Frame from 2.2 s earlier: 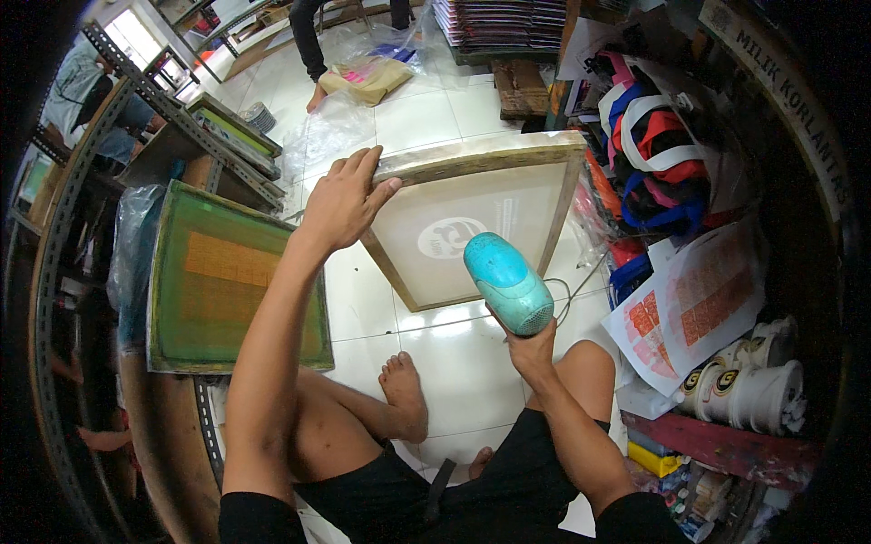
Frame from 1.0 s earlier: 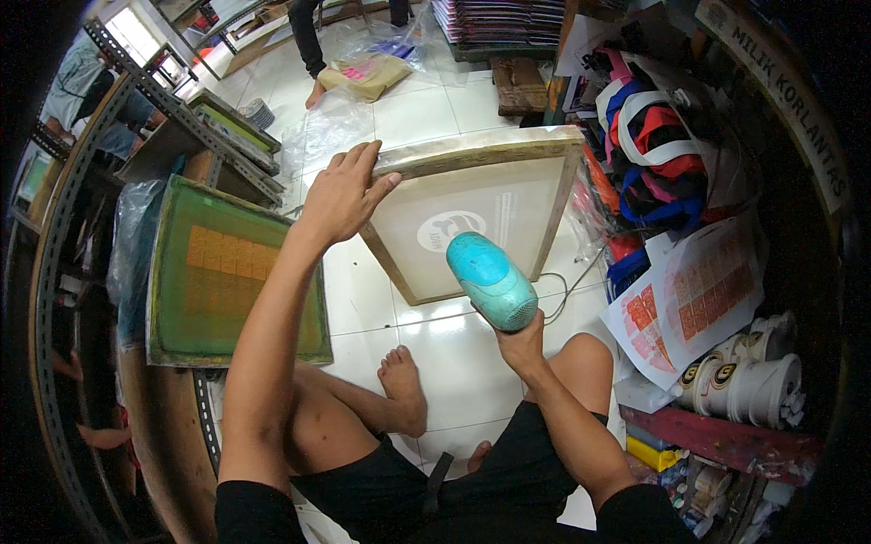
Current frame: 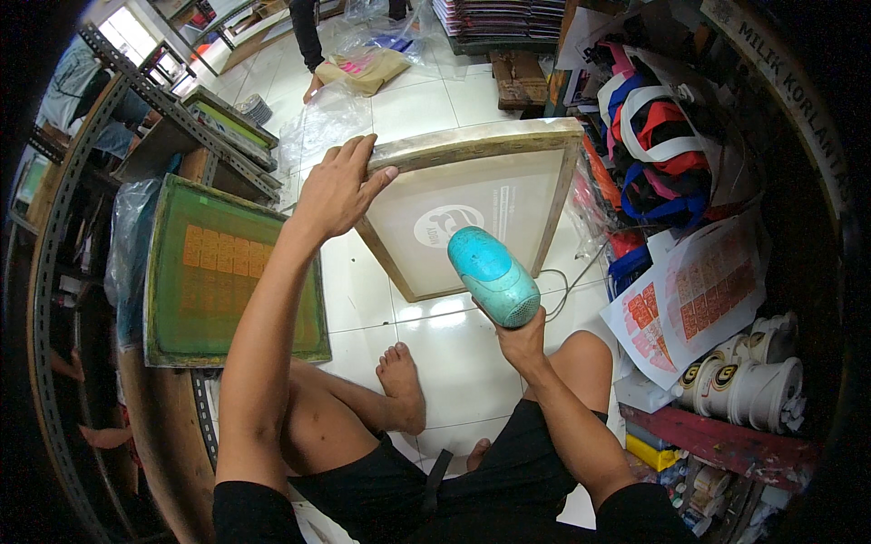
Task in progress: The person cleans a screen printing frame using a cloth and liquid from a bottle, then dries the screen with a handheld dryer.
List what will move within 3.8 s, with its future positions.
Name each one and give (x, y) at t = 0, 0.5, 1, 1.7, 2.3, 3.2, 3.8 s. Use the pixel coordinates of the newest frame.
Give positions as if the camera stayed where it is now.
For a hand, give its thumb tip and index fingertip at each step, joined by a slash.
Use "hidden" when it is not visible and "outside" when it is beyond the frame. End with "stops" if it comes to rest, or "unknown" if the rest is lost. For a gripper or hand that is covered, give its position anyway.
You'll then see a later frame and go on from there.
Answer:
wooden screen printing frame with white mesh: (468, 214) (467, 215) (467, 214) (468, 212) (468, 212) (467, 213) (478, 193)
turquoise hair dryer: (494, 277) (495, 277) (501, 275) (501, 275) (502, 273) (541, 268) (526, 319)
left hand: (391, 170)/(369, 137) (391, 172)/(369, 139) (391, 171)/(369, 137) (392, 169)/(370, 137) (391, 169)/(369, 136) (396, 168)/(368, 145) (453, 194)/(399, 185)
right hand: (494, 313)/(504, 303) (492, 315)/(502, 304) (491, 306)/(503, 298) (494, 304)/(503, 294) (494, 305)/(504, 295) (514, 297)/(529, 283) (509, 350)/(530, 331)

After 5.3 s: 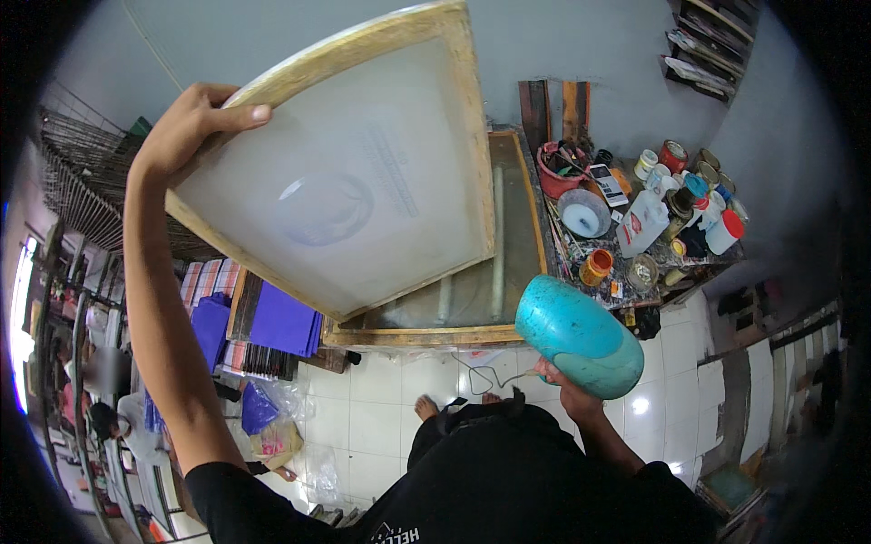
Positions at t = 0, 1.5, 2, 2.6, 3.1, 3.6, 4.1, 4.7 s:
wooden screen printing frame with white mesh: (351, 184) (374, 142) (384, 137) (351, 136) (361, 134) (362, 139) stops
turquoise hair dryer: (580, 337) (548, 201) (476, 194) (526, 216) (508, 190) (499, 182) (505, 195) (473, 221)
left hand: (267, 113)/(253, 112) (310, 40)/(302, 63) (302, 32)/(306, 51) (308, 33)/(296, 69) stops
right hand: (544, 368)/(543, 364) (515, 236)/(531, 209) (463, 229)/(483, 202) (483, 243)/(521, 221) (477, 239)/(515, 201) (459, 233)/(525, 184) (459, 242)/(514, 210) (454, 259)/(471, 239)

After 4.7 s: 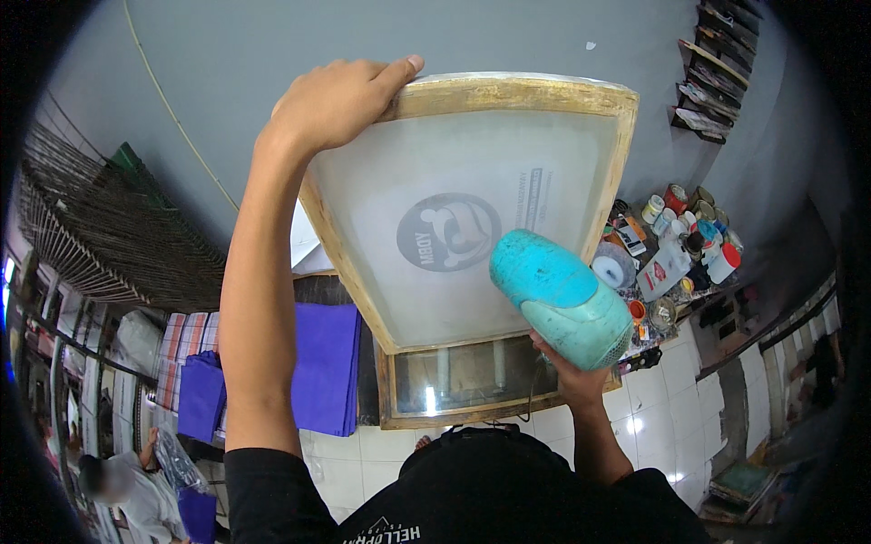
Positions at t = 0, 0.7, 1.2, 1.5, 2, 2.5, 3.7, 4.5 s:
turquoise hair dryer: (561, 298) (539, 317) (526, 326) (516, 329) (507, 329) (499, 331) (528, 312) (593, 331)
left hand: (411, 61)/(381, 108) (412, 61)/(381, 109) (410, 62)/(379, 110) (424, 65)/(389, 95) (422, 65)/(389, 95) (419, 64)/(387, 94) (417, 61)/(371, 100) (233, 161)/(273, 145)
right hand: (543, 338)/(561, 317) (514, 363)/(519, 339) (504, 375)/(517, 338) (496, 383)/(512, 338) (495, 378)/(491, 349) (478, 385)/(489, 343) (499, 365)/(506, 330) (558, 364)/(563, 348)

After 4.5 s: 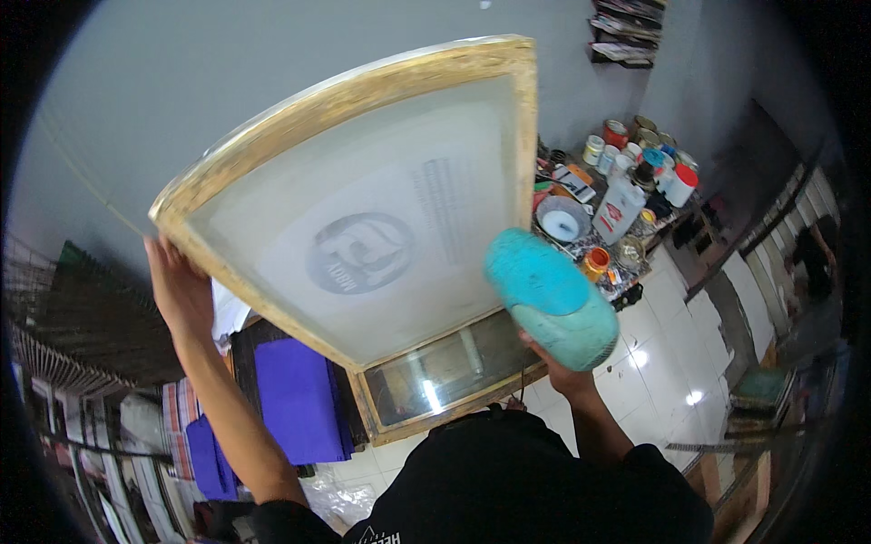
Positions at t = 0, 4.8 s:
wooden screen printing frame with white mesh: (378, 226) (297, 365)
turquoise hair dryer: (551, 299) (523, 316)
left hand: (149, 240)/(183, 209) (98, 302)/(97, 293)
right hand: (524, 342)/(524, 324) (577, 337)/(523, 313)

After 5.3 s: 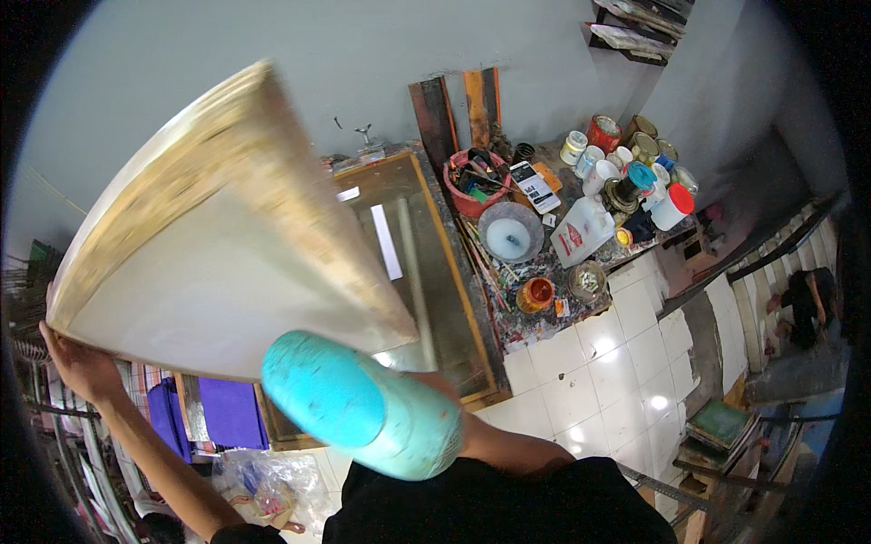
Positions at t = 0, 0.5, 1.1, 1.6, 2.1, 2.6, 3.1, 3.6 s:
wooden screen printing frame with white mesh: (225, 265) (204, 327) (171, 381) (172, 377) (178, 344) (183, 337) (153, 366) (153, 364)
turquoise hair dryer: (363, 404) (412, 382) (351, 415) (336, 405) (288, 400) (296, 417) (279, 417) (262, 411)
left hand: (47, 329)/(55, 293) (46, 345)/(56, 294) (48, 345)/(49, 310) (50, 344)/(46, 310) (82, 313)/(57, 269) (95, 315)/(57, 273) (105, 320)/(59, 280) (105, 320)/(58, 277)
right hand: (379, 457)/(366, 396) (384, 421)/(380, 410) (335, 443)/(327, 428) (328, 438)/(320, 414) (297, 441)/(293, 406) (304, 457)/(309, 407) (276, 455)/(286, 392) (272, 442)/(272, 392)

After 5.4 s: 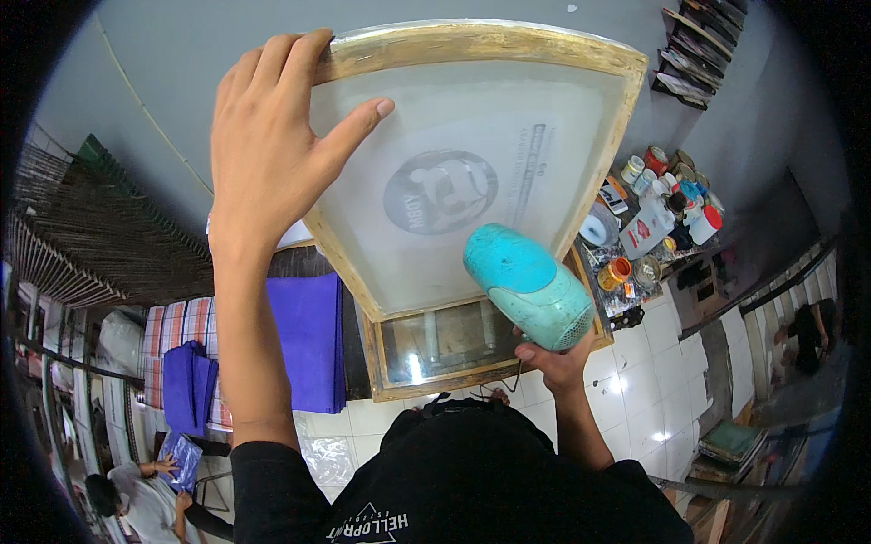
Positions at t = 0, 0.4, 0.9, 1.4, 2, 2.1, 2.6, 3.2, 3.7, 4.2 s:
wooden screen printing frame with white mesh: (456, 174) (456, 172) (455, 168) (449, 167) (427, 179) (426, 183) (445, 192) (470, 185) (469, 185) (461, 181)
turquoise hair dryer: (528, 287) (499, 292) (468, 291) (472, 280) (544, 279) (549, 286) (537, 292) (483, 304) (488, 302) (483, 296)
left hand: (374, 105)/(334, 36) (373, 111)/(332, 36) (385, 120)/(344, 31) (388, 124)/(346, 28) (394, 128)/(348, 26) (398, 129)/(350, 28) (389, 128)/(335, 32) (383, 131)/(329, 34) (387, 128)/(333, 33) (389, 126)/(335, 30)
right hand: (515, 350)/(547, 278) (509, 370)/(530, 268) (488, 376)/(506, 263) (466, 377)/(516, 254) (544, 374)/(575, 280) (551, 382)/(580, 290) (550, 368)/(577, 278) (505, 374)/(511, 273) (507, 374)/(520, 274) (501, 371)/(517, 269)

